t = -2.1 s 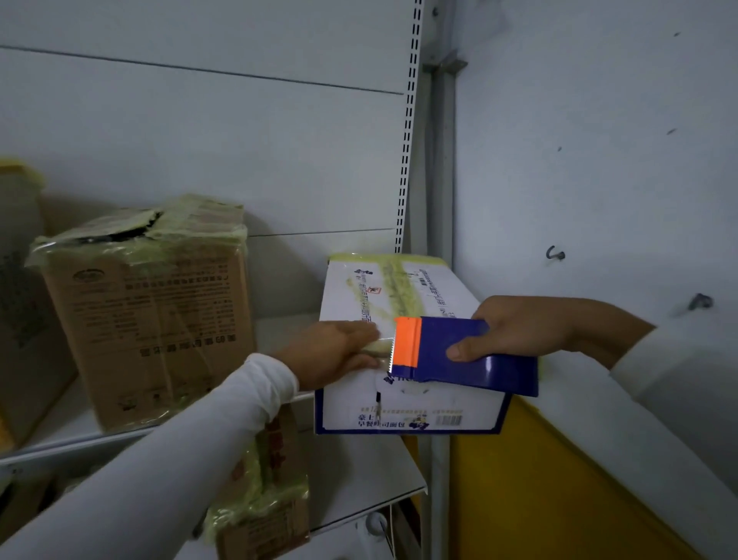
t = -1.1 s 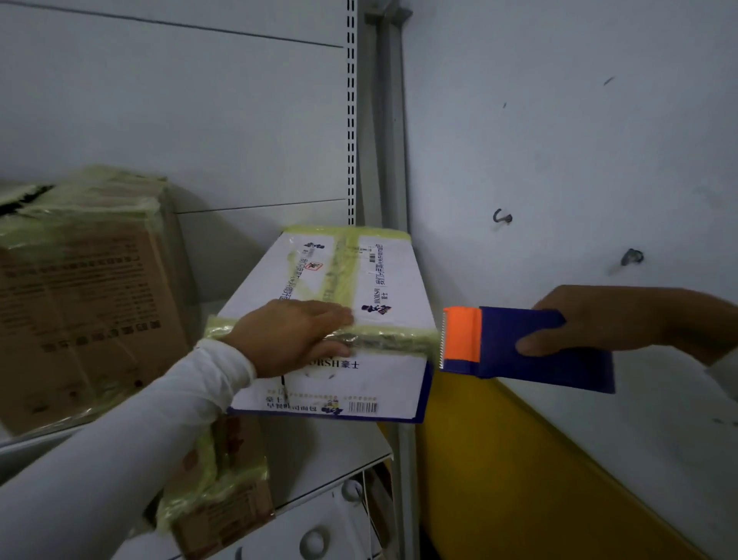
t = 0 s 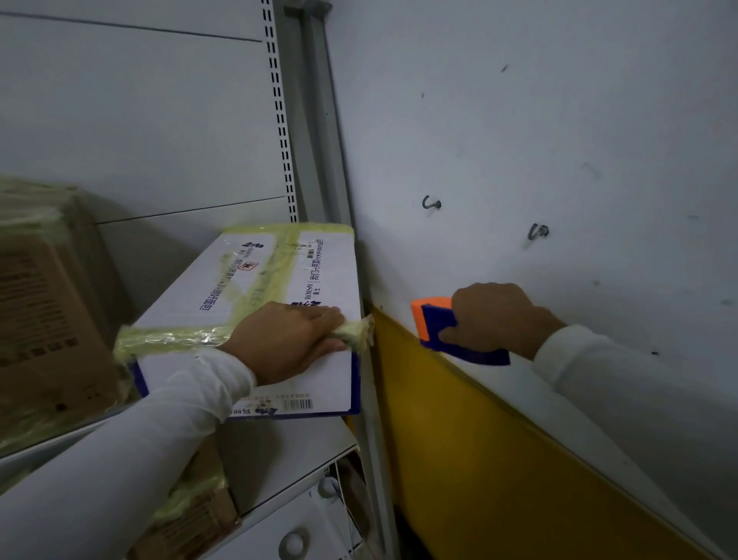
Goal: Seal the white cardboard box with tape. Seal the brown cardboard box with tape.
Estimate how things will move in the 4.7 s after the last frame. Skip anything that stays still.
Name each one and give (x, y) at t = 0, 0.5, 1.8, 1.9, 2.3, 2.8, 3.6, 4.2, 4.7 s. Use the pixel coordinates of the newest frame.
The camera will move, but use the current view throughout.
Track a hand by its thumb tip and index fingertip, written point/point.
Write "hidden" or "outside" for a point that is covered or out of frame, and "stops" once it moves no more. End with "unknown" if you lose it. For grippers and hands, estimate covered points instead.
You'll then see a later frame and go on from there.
blue and orange tape dispenser: (457, 330) (449, 322) (406, 265) (403, 263) (274, 226) (55, 221) (68, 174) (1, 181) outside
white cardboard box: (261, 316) (266, 317) (289, 311) stops
brown cardboard box: (52, 318) (52, 318) (52, 318) (52, 318) (52, 318) outside outside (41, 344) (44, 306)
left hand: (345, 343)/(343, 320) (371, 360)/(374, 341) (326, 312)/(291, 296) (323, 309)/(293, 285) (148, 283)/(122, 249) outside outside outside outside
right hand: (431, 331)/(464, 322) (431, 317)/(469, 320) (394, 262)/(414, 274) (388, 259)/(410, 270) (254, 221)/(293, 243) (41, 220)/(90, 242) (28, 167)/(113, 200) outside/(60, 207) outside

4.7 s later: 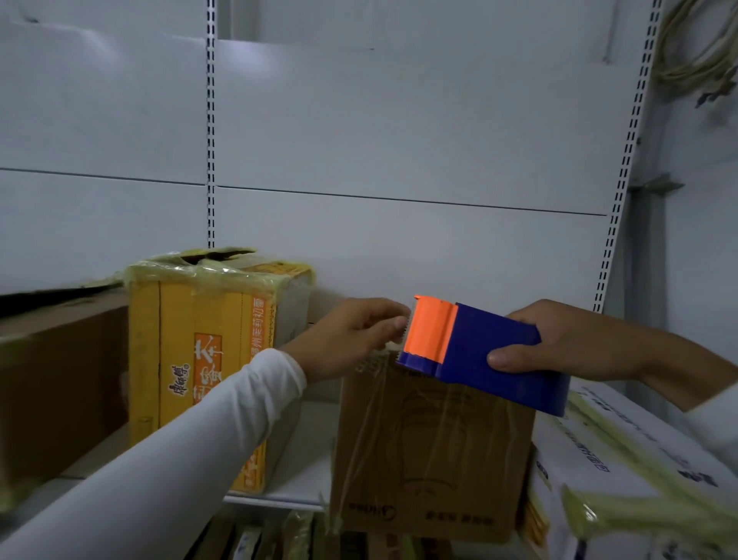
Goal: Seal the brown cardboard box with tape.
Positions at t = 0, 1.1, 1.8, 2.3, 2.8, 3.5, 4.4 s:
blue and orange tape dispenser: (484, 352) (502, 294) (487, 307) (488, 310) (479, 308) (511, 327) (548, 340)
brown cardboard box: (436, 439) (436, 439) (436, 439) (436, 439) (436, 439) (383, 395) (367, 392)
left hand: (398, 322)/(411, 324) (346, 291)/(341, 311) (346, 313)/(327, 306) (342, 320)/(354, 318) (417, 337)/(393, 317) (394, 328)/(378, 306) (443, 338)/(434, 319)
right hand: (491, 355)/(497, 367) (493, 290)/(506, 304) (475, 303)/(492, 320) (477, 303)/(487, 318) (469, 301)/(483, 318) (508, 320)/(512, 346) (536, 334)/(544, 354)

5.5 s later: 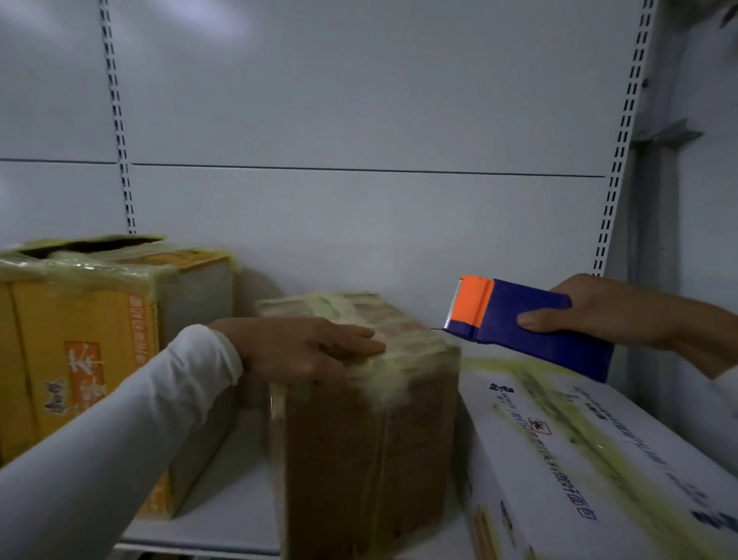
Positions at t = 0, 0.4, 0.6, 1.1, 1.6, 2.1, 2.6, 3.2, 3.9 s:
blue and orange tape dispenser: (528, 324) (517, 333) (509, 342) (397, 396) (345, 395) (411, 388) (433, 370) (431, 347) (415, 347)
brown cardboard box: (363, 427) (358, 435) (348, 432) stops
left hand: (352, 372)/(389, 342) (374, 382)/(376, 337) (361, 377)/(369, 330) (306, 344)/(330, 327) (279, 369)/(297, 380) (245, 341)/(237, 368) (244, 327)/(229, 344) (270, 337)/(261, 311) (322, 361)/(331, 313)
right hand: (522, 317)/(537, 339) (510, 331)/(529, 351) (501, 343)/(529, 366) (391, 402)/(411, 415) (349, 401)/(364, 403) (402, 386)/(428, 395) (419, 368)/(444, 382) (406, 340)/(444, 361) (393, 339)/(422, 355)

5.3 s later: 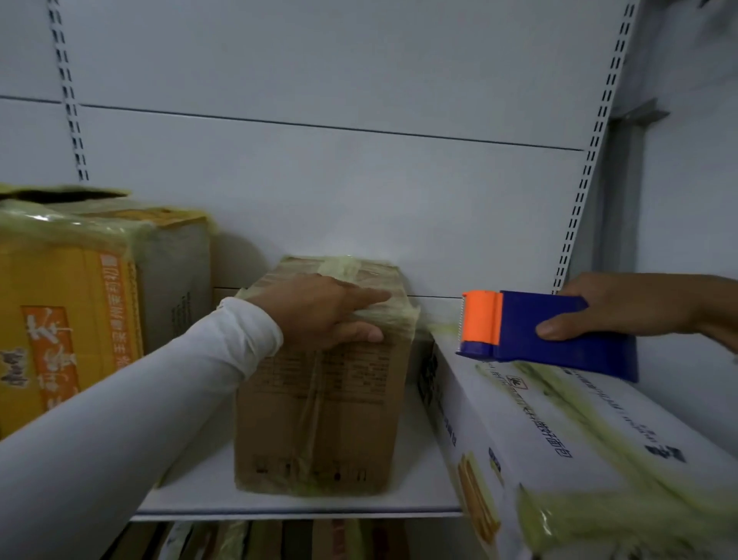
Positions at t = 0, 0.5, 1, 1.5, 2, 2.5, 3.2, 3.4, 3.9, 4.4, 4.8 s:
blue and orange tape dispenser: (547, 331) (519, 328) (520, 317) (530, 281) (509, 286) (467, 284) (451, 309) (437, 333) (389, 347) (371, 371) (383, 374)
brown cardboard box: (324, 378) (324, 383) (323, 378) (349, 386) (339, 385) (339, 404) (342, 399) stops
left hand: (381, 330)/(398, 287) (387, 324)/(399, 300) (419, 310)/(390, 325) (304, 319)/(319, 308) (363, 342)/(360, 300) (352, 298)/(342, 285) (292, 337)/(307, 295) (300, 329)/(307, 286) (295, 320)/(327, 302) (291, 349)/(324, 339) (294, 349)/(300, 363)
right hand: (533, 334)/(551, 350) (490, 324)/(530, 313) (501, 314)/(544, 327) (517, 279)/(546, 298) (507, 289)/(519, 305) (462, 283)/(479, 305) (450, 324)/(470, 328) (437, 342)/(447, 341) (393, 358)/(402, 349) (377, 383)/(383, 370) (389, 385)/(391, 377)

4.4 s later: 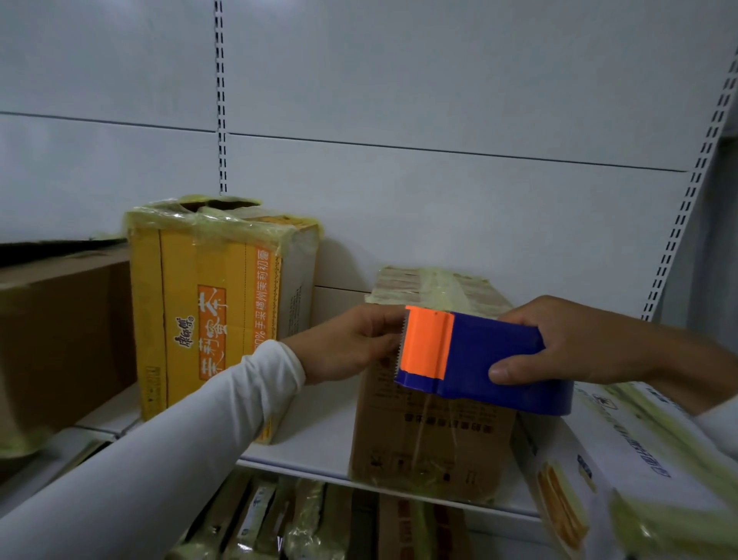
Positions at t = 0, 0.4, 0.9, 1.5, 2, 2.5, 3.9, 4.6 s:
blue and orange tape dispenser: (482, 359) (494, 363) (557, 322) (544, 310) (532, 312) (528, 319) (604, 348) (616, 334)
brown cardboard box: (436, 395) (436, 395) (436, 395) (436, 395) (436, 395) (436, 395) (413, 369) (410, 370)
left hand: (410, 336)/(436, 331) (410, 337)/(414, 349) (357, 286)/(347, 301) (365, 317)/(361, 314) (397, 312)/(399, 287) (428, 324)/(433, 293) (472, 332)/(478, 299) (516, 353)/(509, 335)
right hand: (491, 368)/(489, 361) (501, 371)/(499, 367) (561, 318)/(558, 328) (528, 306)/(550, 327) (518, 305)/(546, 325) (515, 315)/(533, 332) (585, 346)/(613, 361) (600, 330)/(643, 350)

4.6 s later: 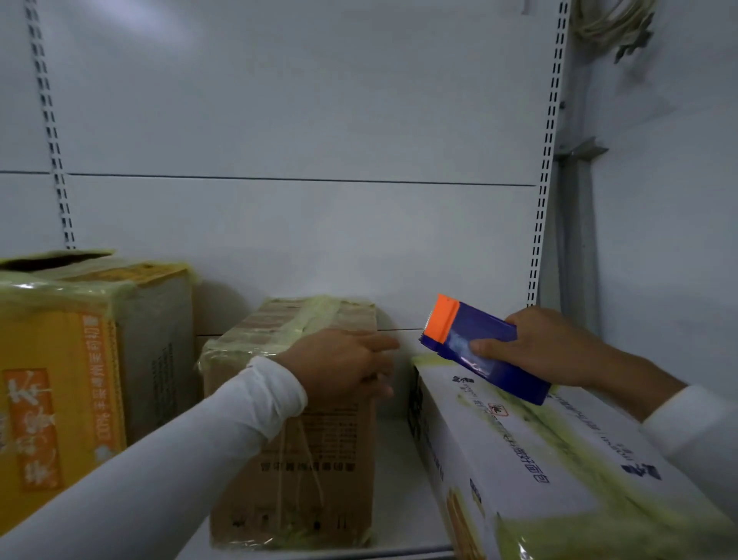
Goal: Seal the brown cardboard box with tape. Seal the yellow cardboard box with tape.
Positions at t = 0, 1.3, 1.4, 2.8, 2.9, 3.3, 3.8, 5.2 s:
blue and orange tape dispenser: (484, 348) (282, 303) (224, 307) (43, 242) (24, 241) outside outside (120, 221)
brown cardboard box: (294, 423) (320, 413) stops
yellow cardboard box: (41, 410) (41, 410) (41, 410) outside (13, 402) (37, 408) (41, 398) (76, 355)
left hand: (395, 385)/(391, 365) (112, 375)/(133, 304) (8, 367)/(43, 294) outside outside outside outside outside
right hand: (470, 346)/(508, 360) (258, 303)/(313, 321) (183, 306)/(252, 323) outside/(104, 264) outside/(85, 265) outside/(21, 259) outside/(23, 256) (74, 213)/(153, 239)

